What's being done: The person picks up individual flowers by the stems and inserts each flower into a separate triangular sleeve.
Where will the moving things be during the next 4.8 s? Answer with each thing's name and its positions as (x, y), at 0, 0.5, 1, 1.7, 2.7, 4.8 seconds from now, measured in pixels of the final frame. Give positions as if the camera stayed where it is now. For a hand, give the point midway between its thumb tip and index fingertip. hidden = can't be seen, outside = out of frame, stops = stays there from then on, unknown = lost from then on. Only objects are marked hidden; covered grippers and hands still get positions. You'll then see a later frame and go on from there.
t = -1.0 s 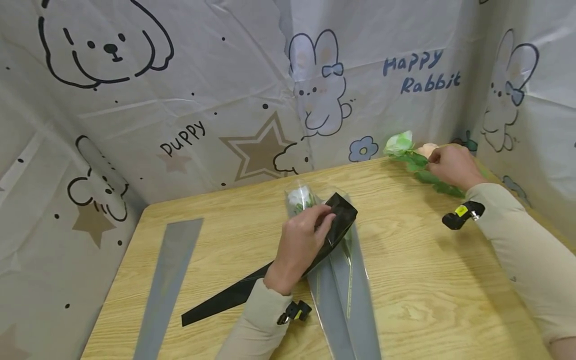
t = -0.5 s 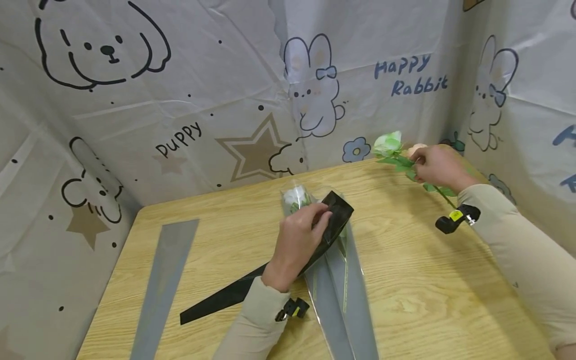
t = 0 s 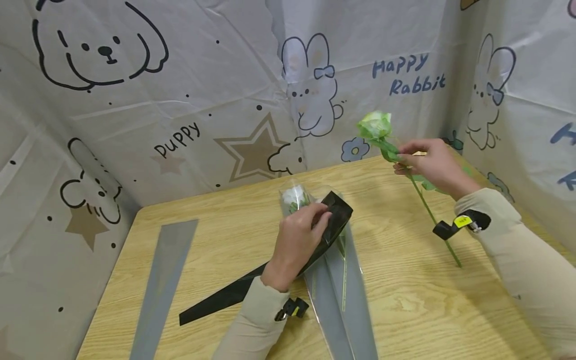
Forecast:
green rose: (395, 156) (414, 131) (457, 107) (464, 108) (390, 160) hidden
right hand: (386, 156) (398, 136) (432, 114) (437, 115) (368, 165) unknown

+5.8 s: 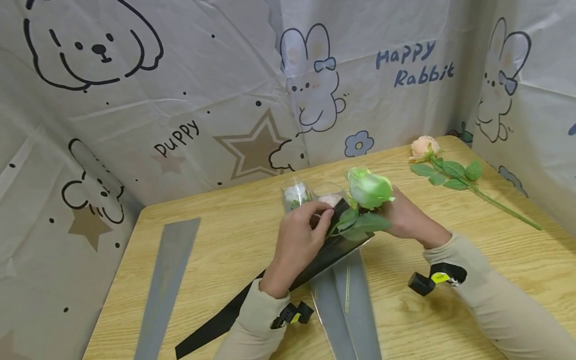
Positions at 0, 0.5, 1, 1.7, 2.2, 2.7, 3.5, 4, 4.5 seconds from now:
green rose: (356, 209) (357, 201) (347, 193) (344, 193) (338, 198) (332, 205) stops
black triangular sleeve: (263, 282) (263, 264) (255, 265) stops
left hand: (326, 210) (314, 199) (307, 195) (304, 195) (306, 196) (307, 196) (303, 196) (307, 198) (310, 199)
right hand: (348, 210) (371, 201) (375, 172) (369, 160) (356, 172) (346, 185) (344, 191) stops

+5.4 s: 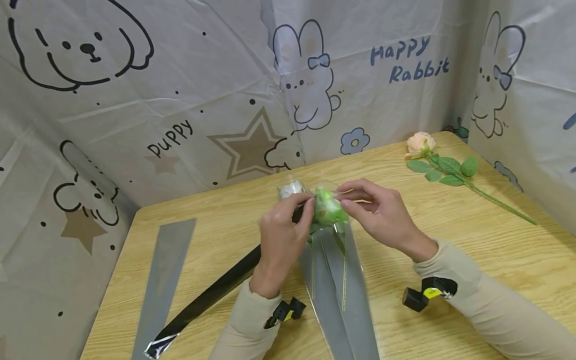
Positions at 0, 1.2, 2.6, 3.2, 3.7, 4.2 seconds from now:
green rose: (325, 212) (322, 229) (296, 207) (289, 151) (328, 110) (331, 152)
black triangular sleeve: (248, 264) (255, 265) (279, 235) (298, 201) (339, 196) (351, 232)
left hand: (307, 198) (315, 201) (291, 158) (243, 72) (289, 118) (320, 156)
right hand: (333, 197) (324, 219) (338, 205) (282, 213) (325, 180) (333, 193)

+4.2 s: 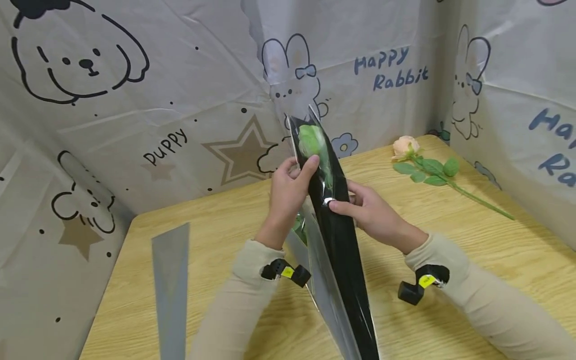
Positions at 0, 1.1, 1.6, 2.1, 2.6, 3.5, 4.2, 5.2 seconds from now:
green rose: (318, 155) (345, 183) (344, 189) stops
black triangular sleeve: (338, 230) (355, 251) (355, 258) stops
gray triangular sleeve: (171, 283) (171, 283) (171, 283) (171, 283) (171, 283) (168, 250) (173, 277) (231, 245)
left hand: (308, 159) (326, 193) (316, 192) (275, 193) (223, 203) (189, 235) (214, 222) (275, 198)
right hand: (321, 194) (344, 200) (347, 209) (350, 205) (349, 203) (346, 212) (347, 213) (330, 204)

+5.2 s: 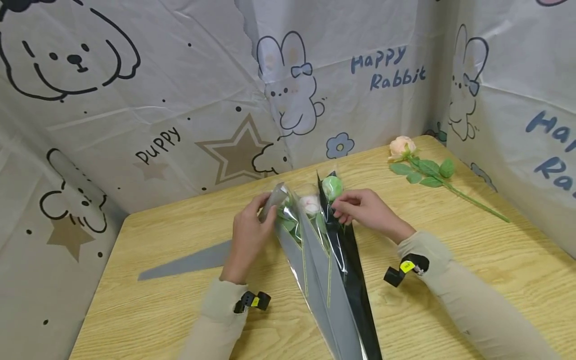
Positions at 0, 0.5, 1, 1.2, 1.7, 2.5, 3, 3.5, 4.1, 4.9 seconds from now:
gray triangular sleeve: (214, 256) (250, 251) (257, 253) (254, 252) (253, 257) (247, 271) (247, 271) (247, 274) (249, 267) (252, 255)
left hand: (269, 199) (310, 207) (321, 208) (319, 203) (321, 207) stops

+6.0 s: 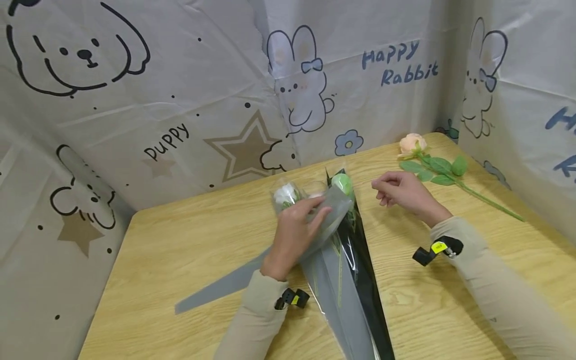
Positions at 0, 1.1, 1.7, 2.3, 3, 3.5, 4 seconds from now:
peach rose: (446, 172) (428, 169) (425, 178) (420, 167) hidden hidden (428, 131)
right hand: (364, 185) (409, 156) (403, 169) (390, 146) unknown

